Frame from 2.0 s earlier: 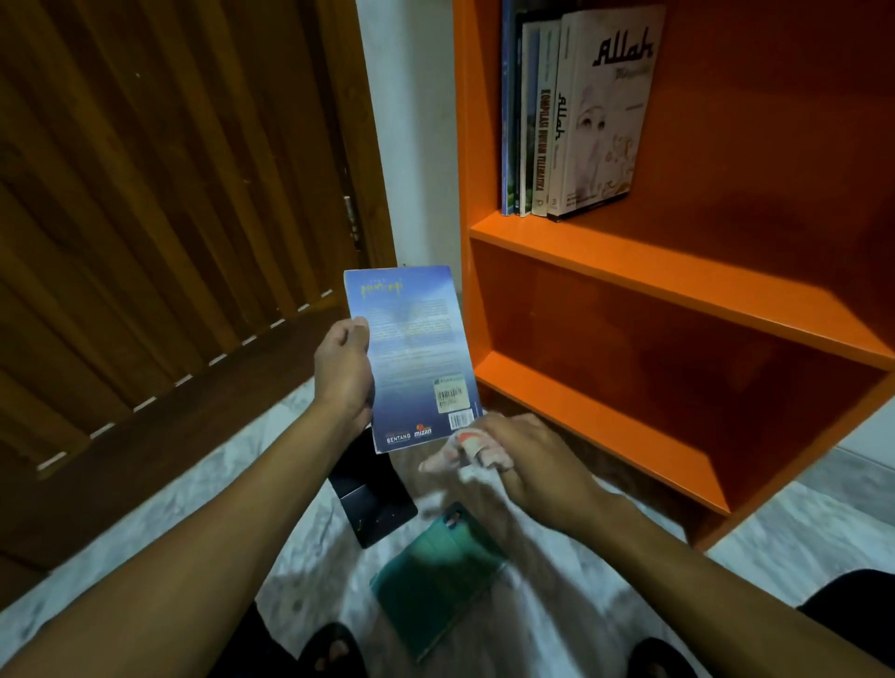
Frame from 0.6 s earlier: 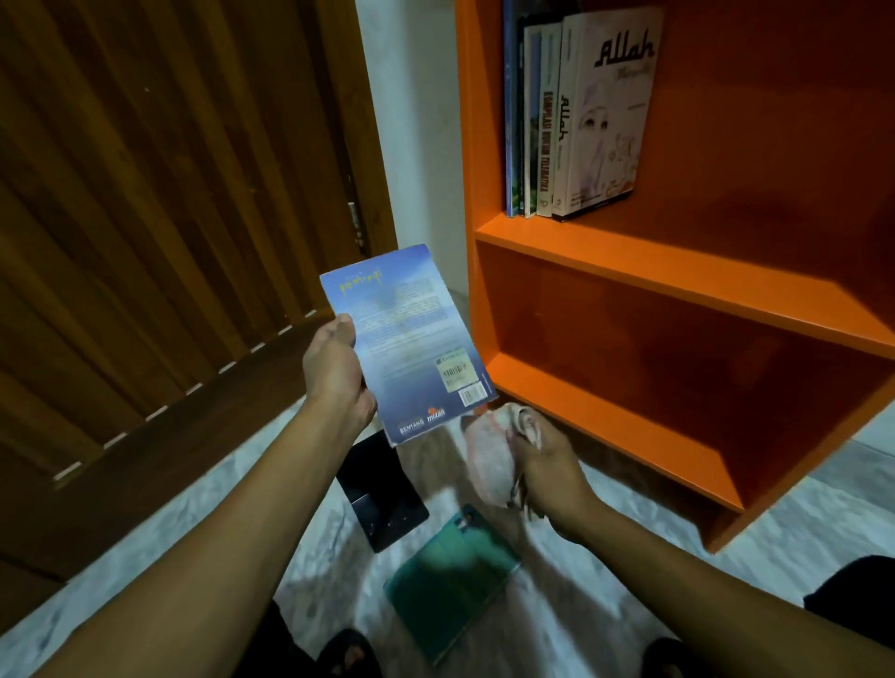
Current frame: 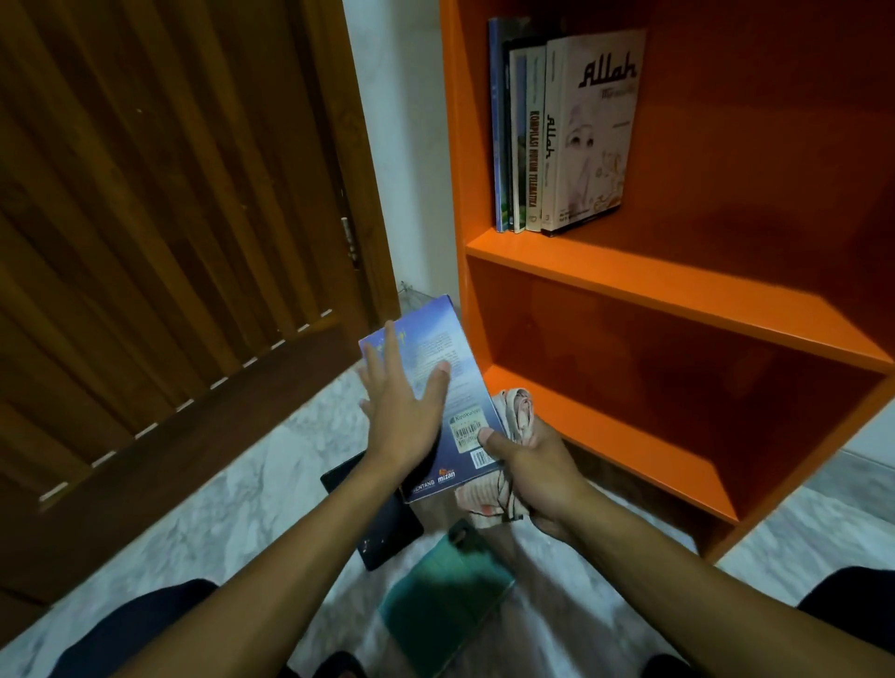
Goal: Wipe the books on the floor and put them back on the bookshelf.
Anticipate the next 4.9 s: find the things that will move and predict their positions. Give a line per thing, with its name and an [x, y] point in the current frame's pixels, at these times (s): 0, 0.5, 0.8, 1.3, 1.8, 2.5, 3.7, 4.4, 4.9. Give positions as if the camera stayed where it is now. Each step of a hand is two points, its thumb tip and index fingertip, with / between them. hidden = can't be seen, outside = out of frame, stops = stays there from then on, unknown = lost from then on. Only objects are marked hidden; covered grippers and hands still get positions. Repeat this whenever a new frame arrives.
blue paperback book: [438, 396] [444, 384] [452, 401] [484, 429] [409, 382] [502, 448] [499, 341] [608, 129] [603, 153]
white cloth with orange stripes: [501, 468] [477, 440] [561, 381] [528, 367] [455, 476] [515, 359] [552, 429] [670, 222] [675, 249]
left hand: [446, 359]/[391, 318] [419, 380]/[397, 331] [407, 387]/[405, 350] [454, 387]/[458, 346] [371, 361]/[372, 335] [478, 393]/[488, 371] [453, 340]/[467, 304] [569, 180]/[565, 179] [563, 203]/[559, 190]
right hand: [482, 434]/[472, 411] [494, 468]/[463, 435] [580, 360]/[583, 340] [547, 421]/[506, 351] [466, 501]/[432, 467] [509, 364]/[503, 346] [531, 360]/[524, 339] [679, 131]/[691, 129] [682, 169]/[687, 170]

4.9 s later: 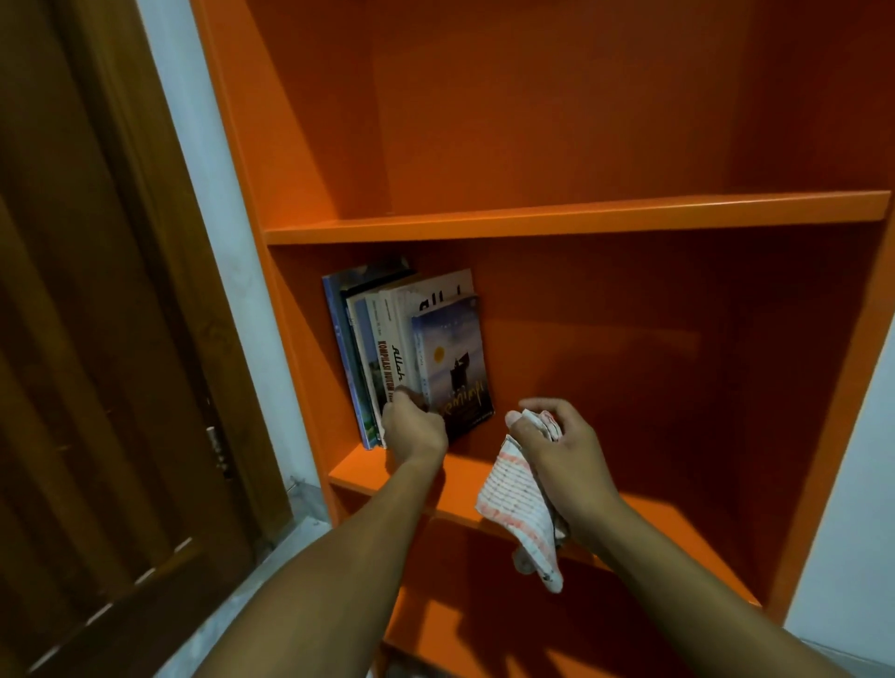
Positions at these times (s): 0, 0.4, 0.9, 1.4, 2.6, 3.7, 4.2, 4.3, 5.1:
white cloth with orange stripes: [520, 496] [483, 630] outside outside outside [460, 607] outside outside outside
left hand: [424, 419]/[419, 405] [381, 453]/[376, 451] outside outside outside outside outside outside outside
right hand: [508, 413]/[514, 411] [468, 526]/[458, 546] outside outside outside [460, 613]/[445, 589] outside outside outside

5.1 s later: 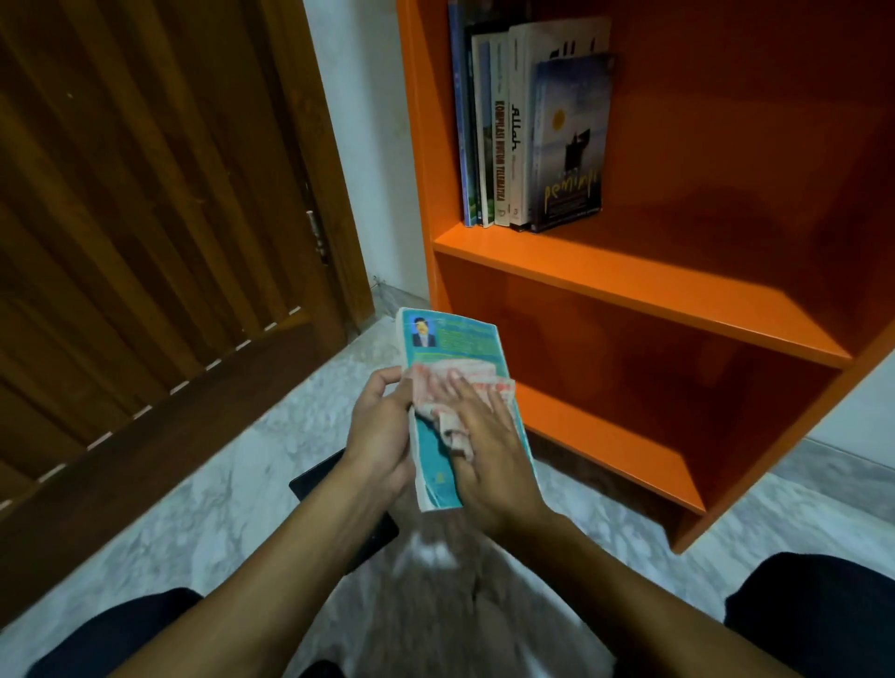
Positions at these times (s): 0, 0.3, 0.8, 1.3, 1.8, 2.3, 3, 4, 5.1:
green paperback book: [461, 405] [400, 364] [418, 382] [423, 390] [439, 386] [480, 438] [399, 381] [401, 378] [494, 232]
white cloth with orange stripes: [453, 397] [423, 444] [487, 472] [485, 426] [464, 423] [530, 344] [448, 466] [416, 456] [560, 290]
left hand: [424, 378]/[427, 380] [346, 358]/[358, 353] [356, 356]/[366, 357] [463, 366]/[386, 312] [403, 368]/[387, 331] [444, 384]/[439, 330] [353, 342]/[335, 307] [352, 354]/[334, 326] [437, 252]/[448, 243]
right hand: [453, 434]/[446, 366] [429, 481]/[402, 449] [501, 409]/[469, 419] [461, 427]/[465, 408] [462, 446]/[434, 405] [536, 375]/[512, 313] [455, 470]/[434, 460] [419, 484]/[392, 460] [548, 233]/[551, 226]

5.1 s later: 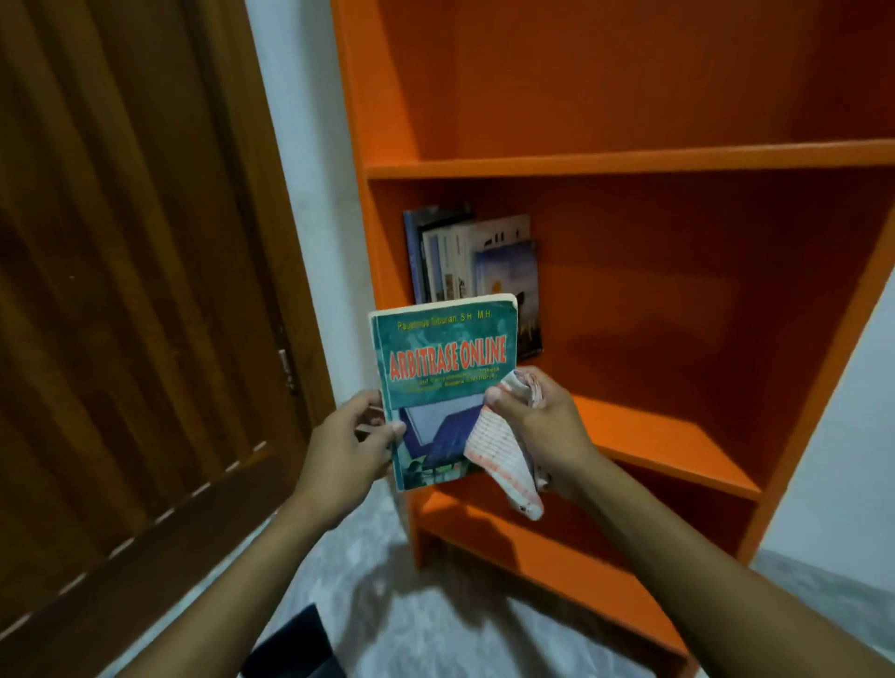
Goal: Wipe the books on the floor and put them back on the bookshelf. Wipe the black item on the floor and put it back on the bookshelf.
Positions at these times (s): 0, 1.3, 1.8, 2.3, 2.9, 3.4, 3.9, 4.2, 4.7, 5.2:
green paperback book: [447, 389] [521, 304] stops
black metal bookend: [294, 651] [294, 651] [294, 651] [293, 663] [350, 580] [394, 622] [385, 541] [318, 546] [393, 531] [303, 587]
white cloth with orange stripes: [506, 445] [513, 467] [397, 587] [414, 574] [436, 498] [420, 471] [332, 599] [375, 536] [390, 512] [385, 547]
left hand: [396, 416]/[405, 410] [437, 390]/[438, 391] [255, 657]/[241, 619] [261, 649]/[270, 654] [276, 494]/[294, 491] [357, 507]/[375, 508] [312, 467]/[326, 458] [287, 476]/[303, 471] [332, 468]/[342, 458] [284, 485]/[296, 479]
right hand: [491, 396]/[493, 389] [499, 416]/[508, 416] [402, 555]/[394, 558] [410, 553]/[400, 562] [443, 485]/[438, 475] [418, 526]/[398, 453] [367, 618]/[315, 583] [398, 511]/[385, 490] [366, 517]/[362, 496] [384, 524]/[374, 532]

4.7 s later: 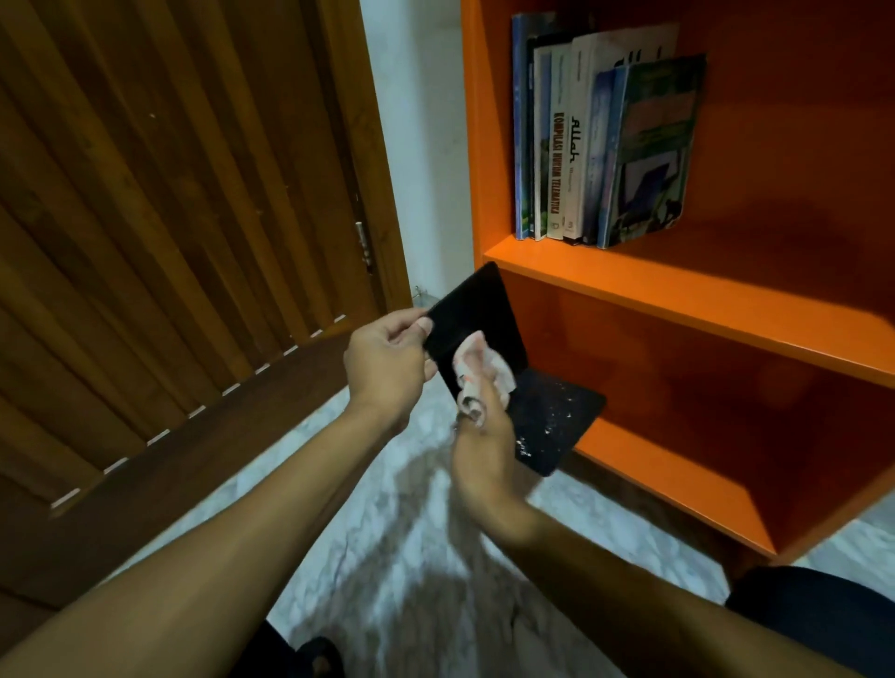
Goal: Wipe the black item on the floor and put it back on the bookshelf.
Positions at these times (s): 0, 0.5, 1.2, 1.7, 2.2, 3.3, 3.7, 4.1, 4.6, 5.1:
black metal bookend: [510, 366] [422, 403] [471, 392] [414, 399] [395, 406] [434, 400] [462, 409] [446, 378] [487, 454] [438, 396]
white cloth with orange stripes: [480, 372] [472, 406] [443, 468] [461, 452] [458, 460] [486, 490] [508, 440] [519, 430] [522, 375] [442, 428]
left hand: [420, 323]/[430, 314] [371, 336]/[382, 332] [420, 325]/[429, 324] [376, 329]/[387, 329] [350, 321]/[364, 321] [392, 336]/[350, 304] [444, 332]/[357, 304] [393, 346]/[392, 313] [459, 374]/[493, 367] [368, 338]/[402, 334]
right hand: [456, 373]/[450, 354] [472, 384]/[461, 390] [427, 505]/[398, 471] [476, 460]/[449, 430] [489, 478]/[447, 459] [488, 435]/[470, 430] [497, 438]/[516, 408] [542, 393]/[526, 402] [498, 382]/[502, 339] [469, 488]/[411, 439]

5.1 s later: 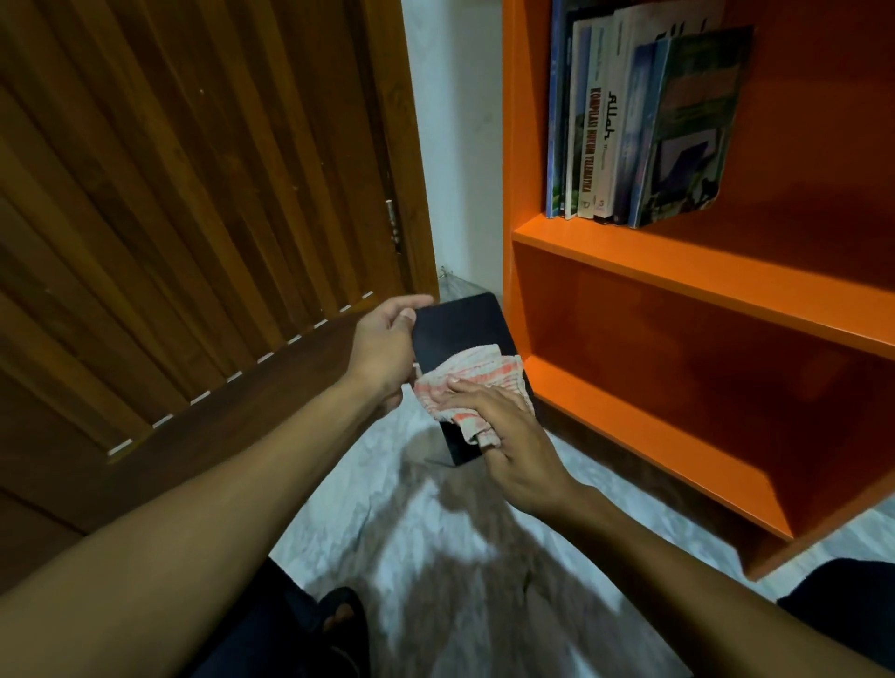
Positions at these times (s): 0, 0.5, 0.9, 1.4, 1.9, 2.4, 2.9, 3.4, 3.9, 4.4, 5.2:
black metal bookend: [467, 361] [432, 338] [449, 359] [494, 399] [502, 376] [517, 361] [482, 390] [450, 365] [451, 415] [469, 426] [541, 308]
white cloth with orange stripes: [470, 391] [495, 461] [515, 440] [552, 407] [582, 382] [502, 374] [533, 350] [486, 427] [537, 563] [539, 555] [558, 582]
left hand: [403, 305]/[434, 302] [345, 288]/[368, 276] [371, 317]/[379, 291] [454, 351]/[474, 344] [461, 346]/[474, 323] [476, 360]/[497, 339] [441, 355]/[456, 336] [404, 333]/[419, 313] [431, 354]/[452, 350] [455, 365]/[478, 365] [509, 366]/[567, 330]
right hand: [493, 448]/[440, 400] [525, 447]/[488, 433] [523, 388]/[512, 389] [555, 364]/[544, 366] [582, 360]/[581, 357] [485, 401]/[487, 377] [549, 373]/[537, 312] [503, 450]/[471, 408] [529, 526]/[529, 528] [513, 557]/[523, 539] [543, 217]/[546, 242]

